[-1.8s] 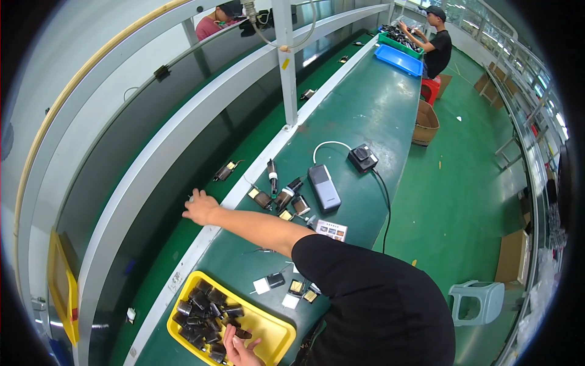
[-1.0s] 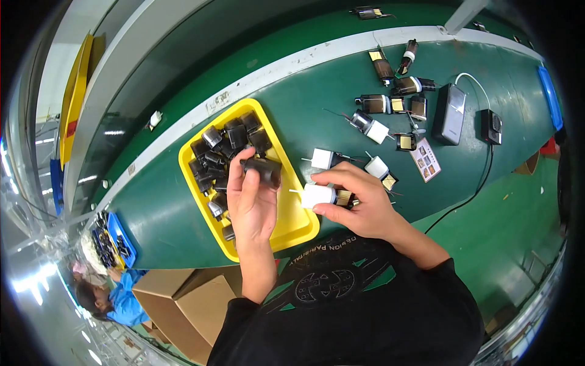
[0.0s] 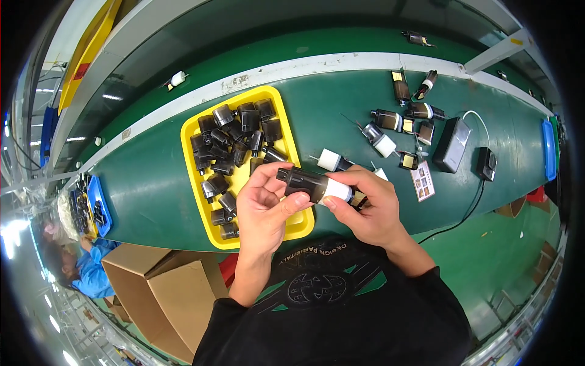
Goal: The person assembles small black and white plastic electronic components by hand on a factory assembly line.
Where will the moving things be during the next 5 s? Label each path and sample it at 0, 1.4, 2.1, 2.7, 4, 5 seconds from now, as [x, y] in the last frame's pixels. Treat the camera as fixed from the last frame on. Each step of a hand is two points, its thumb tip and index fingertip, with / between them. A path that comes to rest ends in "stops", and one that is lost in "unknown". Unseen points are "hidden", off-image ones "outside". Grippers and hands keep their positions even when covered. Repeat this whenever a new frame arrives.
dark translucent plastic shell: [303, 184] [334, 225] [328, 228] [333, 229] [340, 238] [336, 246]
white core with battery: [341, 191] [339, 201] [334, 203] [342, 208] [349, 214] [345, 217]
left hand: [302, 195]/[289, 163] [325, 235]/[325, 212] [319, 241]/[317, 216] [323, 242]/[320, 215] [327, 252]/[328, 223] [327, 262]/[325, 236]
right hand: [327, 202]/[331, 177] [318, 212]/[309, 193] [320, 218]/[308, 198] [326, 217]/[312, 196] [332, 215]/[320, 198] [329, 227]/[320, 205]

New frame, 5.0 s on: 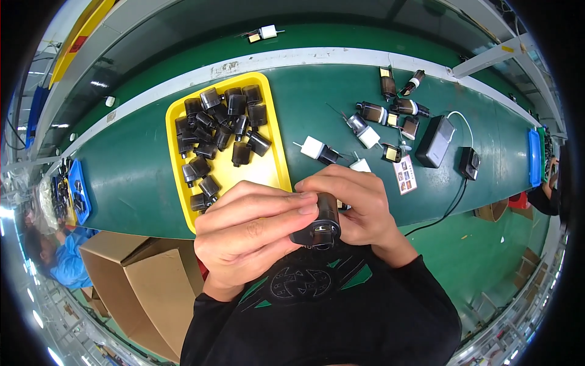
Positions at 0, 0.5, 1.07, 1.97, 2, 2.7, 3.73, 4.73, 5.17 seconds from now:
dark translucent plastic shell: [320, 225] [319, 234] [273, 201] [272, 262] [271, 259] [361, 32] hidden [412, 43] [412, 43]
white core with battery: [329, 198] [328, 200] [305, 183] [289, 207] [288, 203] [377, 25] [376, 32] stops
dark translucent plastic shell: hidden hidden hidden hidden hidden [202, 215] [206, 211] [225, 161] [233, 160]
white core with battery: [265, 33] [265, 33] [265, 33] [265, 33] [265, 33] [265, 33] outside [276, 182] [287, 176]
left hand: [311, 241]/[310, 209] [311, 244]/[311, 211] [280, 198]/[261, 155] [258, 191]/[267, 190] [255, 188]/[265, 187] [207, 213]/[194, 199] [212, 204]/[202, 194] [206, 161]/[219, 141] [219, 166]/[213, 142]
right hand: [312, 209]/[304, 184] [309, 217]/[299, 181] [303, 197]/[299, 188] [281, 210]/[259, 187] [277, 207]/[255, 184] [366, 35]/[368, 45] [350, 13]/[358, 3] [263, 183]/[261, 162] [265, 181]/[270, 156]

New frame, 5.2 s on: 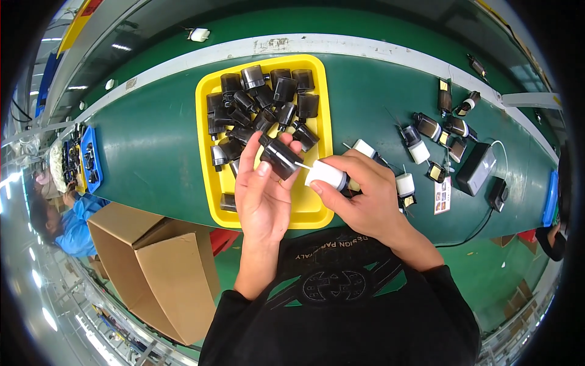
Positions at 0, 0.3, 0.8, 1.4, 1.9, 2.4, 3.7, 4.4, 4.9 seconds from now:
dark translucent plastic shell: [280, 156] [278, 158] [291, 171] [315, 192] [350, 221] [354, 224] [296, 201] [313, 158] [415, 28]
white core with battery: [330, 177] [326, 182] [333, 179] [349, 199] [360, 193] [362, 197] [330, 209] [347, 167] [428, 36]
left hand: [263, 163]/[256, 130] [267, 164]/[254, 136] [284, 177]/[269, 149] [320, 214]/[296, 165] [345, 239]/[344, 211] [344, 243]/[348, 220] [310, 190]/[311, 183] [321, 138]/[312, 105] [235, 198]/[233, 185]
right hand: [316, 188]/[326, 162] [319, 191]/[326, 168] [324, 188]/[329, 164] [333, 220]/[331, 173] [338, 210]/[332, 189] [340, 219]/[334, 186] [324, 223]/[304, 182] [328, 175]/[315, 164] [415, 42]/[415, 43]

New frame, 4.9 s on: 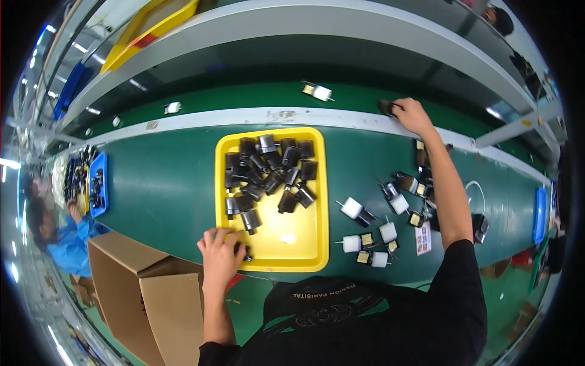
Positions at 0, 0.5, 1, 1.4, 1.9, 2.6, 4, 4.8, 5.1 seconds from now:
dark translucent plastic shell: [387, 107] [462, 119] stops
white core with battery: [397, 111] [465, 128] stops
dark translucent plastic shell: [241, 251] [250, 250] [236, 241] [280, 206] [305, 214] [314, 227] [349, 260] [317, 246] [320, 244]
white core with battery: [318, 91] [318, 91] [348, 104] [327, 224] [339, 225] [340, 233] [352, 242] [337, 253] [341, 250]
left hand: [240, 246]/[239, 234] [260, 257]/[250, 241] [244, 252]/[227, 236] [268, 212]/[281, 194] [300, 224]/[293, 198] [310, 242]/[299, 210] [333, 276]/[344, 246] [310, 233]/[317, 223] [311, 221]/[321, 228]
right hand: [394, 109]/[395, 109] [333, 88]/[336, 82] [354, 105]/[369, 69] [327, 234]/[326, 206] [331, 232]/[335, 212] [327, 245]/[330, 214] [340, 245]/[336, 230] [321, 266]/[330, 260] [323, 256]/[316, 232]

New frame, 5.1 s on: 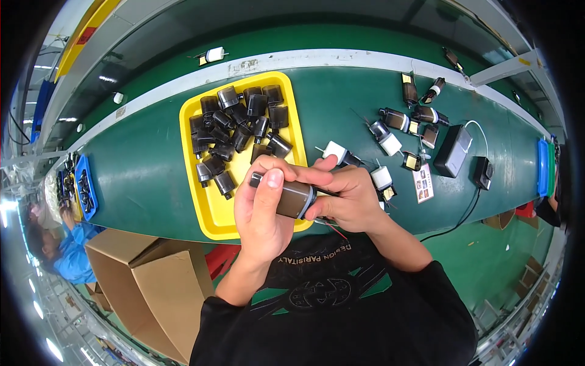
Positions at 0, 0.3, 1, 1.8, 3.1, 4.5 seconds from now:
dark translucent plastic shell: [287, 197] [286, 208] [285, 117] [451, 56] stops
white core with battery: [315, 203] [314, 215] [311, 125] [459, 68] stops
dark translucent plastic shell: [225, 184] [225, 184] [225, 185] [224, 187] [282, 167] [339, 203]
white core with battery: [213, 56] [213, 56] [213, 56] [213, 56] [332, 170] [338, 176]
left hand: [270, 169]/[290, 177] [275, 179]/[290, 188] [227, 166]/[217, 156] [235, 193]/[212, 179] [286, 182]/[268, 142] [328, 216]/[333, 186]
right hand: [301, 212]/[290, 184] [300, 224]/[284, 189] [302, 135]/[308, 131] [259, 39]/[267, 30] [326, 182]/[321, 152] [324, 193]/[317, 167]

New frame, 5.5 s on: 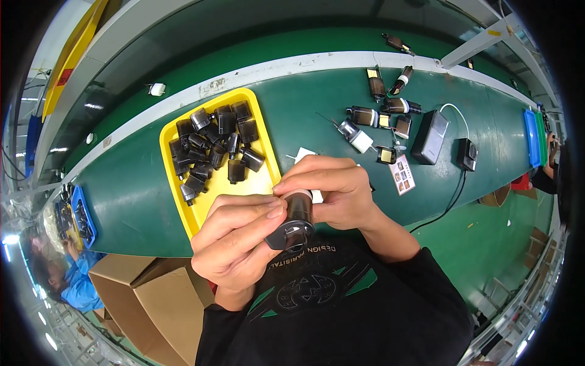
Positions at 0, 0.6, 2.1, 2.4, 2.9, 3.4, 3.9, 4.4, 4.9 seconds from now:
dark translucent plastic shell: [292, 224] [289, 228] [293, 233] [291, 230] [248, 195] [253, 184] [250, 188] [236, 178] [310, 46]
white core with battery: [298, 195] [297, 199] [299, 205] [299, 203] [282, 209] [272, 196] [275, 205] [261, 189] [324, 48]
left hand: [298, 230]/[280, 207] [297, 238]/[277, 208] [297, 244]/[281, 221] [296, 240]/[281, 215] [241, 200]/[243, 170] [242, 155]/[255, 148] [230, 162]/[251, 160] [218, 149]/[237, 140] [197, 186]/[188, 174]
right hand: [289, 218]/[278, 188] [284, 217]/[278, 190] [284, 217]/[278, 195] [284, 219]/[277, 194] [274, 214]/[267, 199] [269, 199]/[273, 210] [266, 209]/[249, 176] [246, 184]/[230, 168] [323, 48]/[333, 61]

